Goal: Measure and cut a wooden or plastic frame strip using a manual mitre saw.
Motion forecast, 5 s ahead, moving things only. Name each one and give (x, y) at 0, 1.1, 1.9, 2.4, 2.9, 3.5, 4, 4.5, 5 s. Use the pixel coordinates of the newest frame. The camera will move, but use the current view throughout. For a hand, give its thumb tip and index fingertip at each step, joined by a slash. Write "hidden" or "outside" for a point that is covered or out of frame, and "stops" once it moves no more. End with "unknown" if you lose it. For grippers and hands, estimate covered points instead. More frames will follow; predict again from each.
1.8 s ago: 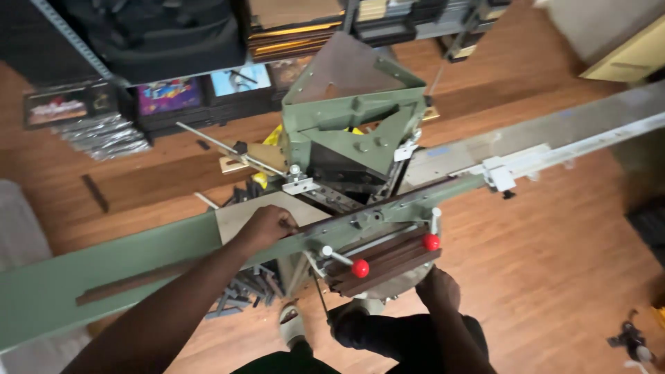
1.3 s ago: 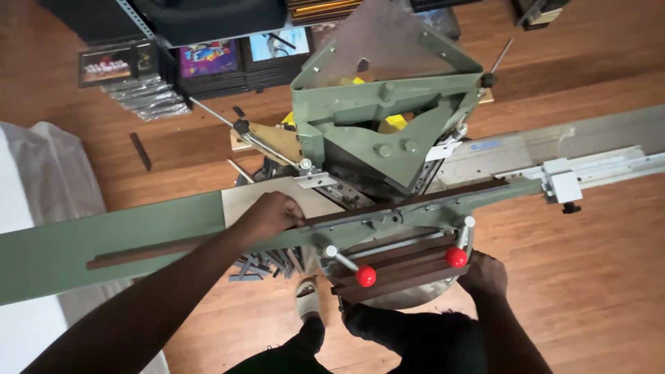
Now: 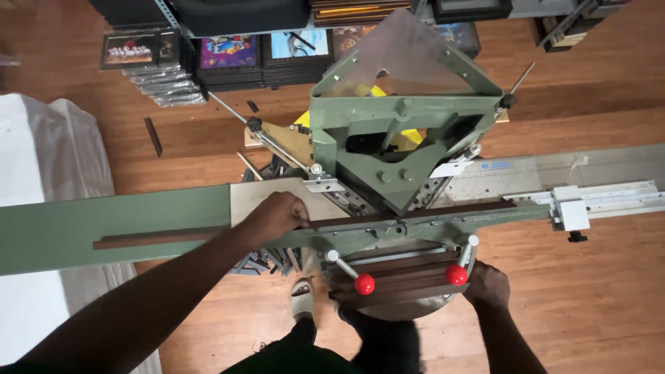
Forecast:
long brown frame strip: (310, 224) (311, 222) (233, 239) (221, 233) (214, 234) (302, 217) (317, 222) (368, 215) (388, 214)
short brown mitred frame piece: hidden hidden (467, 203) (457, 204) (420, 307) (396, 292) (410, 289) stops
adjustment lever with red knob: (482, 280) (485, 274) (465, 309) (465, 309) (465, 309) (465, 309) (465, 309) (468, 304) (487, 290)
green triangular mitre cutter head: (400, 137) (400, 139) (396, 120) (396, 120) (396, 120) (396, 120) (396, 120) (396, 120) (405, 129)
left hand: (301, 222)/(306, 222) (301, 220)/(306, 220) (311, 214)/(299, 219) (303, 210)/(295, 212) (301, 212)/(298, 212) (327, 219)/(339, 212) (292, 226)/(298, 223) (332, 213)/(346, 210) (329, 213)/(331, 215)
right hand: (460, 272)/(469, 267) (468, 270)/(470, 262) (524, 245)/(527, 225) (515, 202)/(515, 190) (403, 318)/(407, 307) (393, 289)/(385, 312) (417, 313)/(409, 327) (448, 300)/(463, 289) (461, 279)/(470, 275)

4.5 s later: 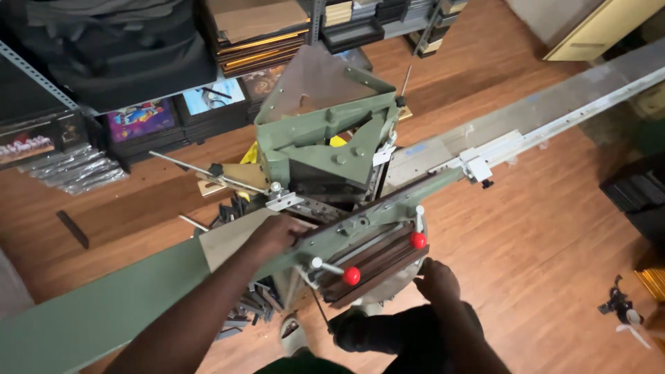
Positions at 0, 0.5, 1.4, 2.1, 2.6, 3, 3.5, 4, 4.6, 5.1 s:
long brown frame strip: (327, 226) (344, 220) (340, 219) (337, 222) (334, 220) (272, 244) (272, 249) (275, 254) (298, 245) (306, 237)
short brown mitred frame piece: hidden hidden hidden hidden (401, 185) (401, 185) (400, 192) (442, 282) (384, 291) (390, 281)
adjustment lever with red knob: (432, 272) (442, 256) (436, 264) (440, 239) (435, 267) (437, 278) stops
left hand: (296, 235)/(307, 229) (294, 236)/(295, 237) (298, 230)/(299, 233) (283, 217)/(286, 222) (292, 237)/(295, 236) (287, 235)/(279, 239) (285, 237)/(278, 240) (288, 237)/(283, 240) (281, 253)/(286, 247) (278, 252)/(282, 245)
right hand: (417, 275)/(424, 263) (421, 255)/(426, 249) (421, 256)/(429, 258) (426, 241)/(426, 235) (420, 259)/(427, 257) (440, 243)/(440, 231) (434, 179)/(423, 171) (431, 291)/(426, 291) (377, 292)/(378, 314) (406, 303)/(405, 316)

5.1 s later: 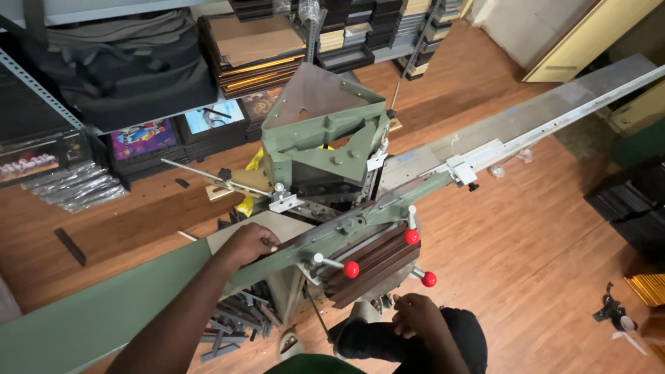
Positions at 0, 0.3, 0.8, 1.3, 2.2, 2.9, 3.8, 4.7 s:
long brown frame strip: (301, 236) (335, 220) (344, 212) (389, 192) (389, 186) (395, 199) (396, 205) (397, 206)
adjustment lever with red knob: (427, 278) (427, 278) (427, 278) (427, 275) (416, 269) (425, 275) (432, 267) (433, 253)
left hand: (275, 250)/(279, 244) (313, 229)/(318, 224) (306, 230)/(312, 224) (359, 197)/(352, 197) (404, 174)/(417, 171) (411, 187)/(422, 185) (419, 193)/(427, 187) (415, 193)/(418, 191)
right hand: (396, 296)/(395, 309) (395, 298)/(392, 309) (396, 307)/(394, 319) (425, 281)/(429, 281) (416, 262)/(420, 257) (423, 264)/(419, 256) (426, 256)/(423, 251) (420, 248)/(423, 242)

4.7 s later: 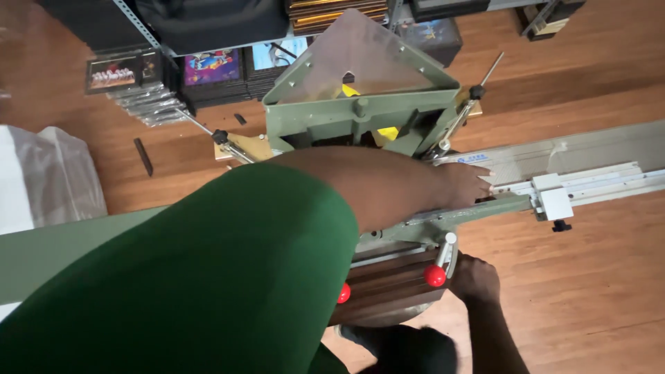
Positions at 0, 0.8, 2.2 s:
long brown frame strip: (436, 211) hidden (437, 338)
adjustment lever with red knob: (470, 274) (433, 323) hidden
green triangular mitre cutter head: (362, 127) (381, 108) (358, 117)
left hand: (465, 203)/(472, 199) (498, 192)/(509, 188) (422, 306)/(419, 291)
right hand: (448, 269)/(456, 263) (427, 308)/(431, 309) (447, 309)/(433, 308)

